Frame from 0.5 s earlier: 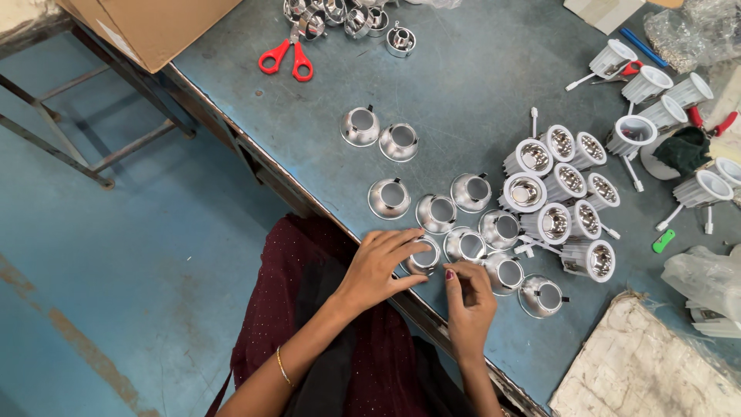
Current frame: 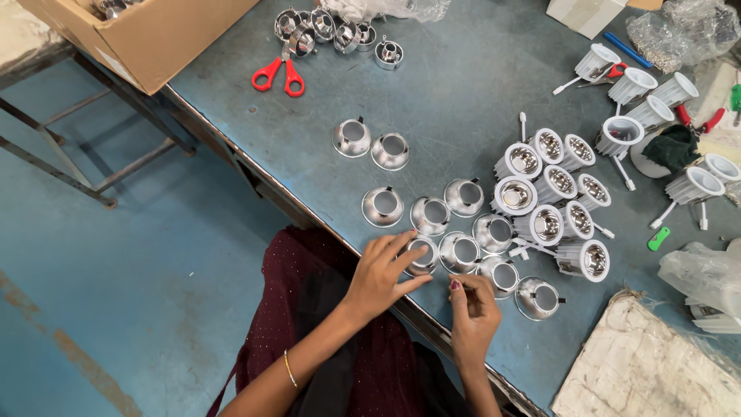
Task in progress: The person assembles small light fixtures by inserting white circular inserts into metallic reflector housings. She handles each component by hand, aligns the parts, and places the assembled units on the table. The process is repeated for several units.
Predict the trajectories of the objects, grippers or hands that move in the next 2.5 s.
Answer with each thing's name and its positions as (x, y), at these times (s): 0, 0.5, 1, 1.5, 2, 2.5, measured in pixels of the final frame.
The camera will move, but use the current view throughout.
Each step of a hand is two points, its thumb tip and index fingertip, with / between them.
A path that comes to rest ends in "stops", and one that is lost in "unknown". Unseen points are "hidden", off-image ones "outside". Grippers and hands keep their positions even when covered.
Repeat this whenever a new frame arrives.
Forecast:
small chrome reflector cup: hidden hidden (331, 27) (351, 65) (365, 71) (419, 143)
bunch of small chrome reflectors: (296, 34) (298, 30) (324, 65) (345, 95) (351, 96) (351, 96)
left hand: (430, 280)/(424, 245) (324, 51)/(290, 1) (360, 61)/(347, 11) (359, 71)/(372, 59) (371, 71)/(372, 64) (381, 175)/(380, 165)
right hand: (455, 284)/(452, 278) (455, 288)/(453, 282) (436, 287)/(437, 285) (432, 282)/(436, 283) (433, 282)/(436, 281) (435, 287)/(457, 262)

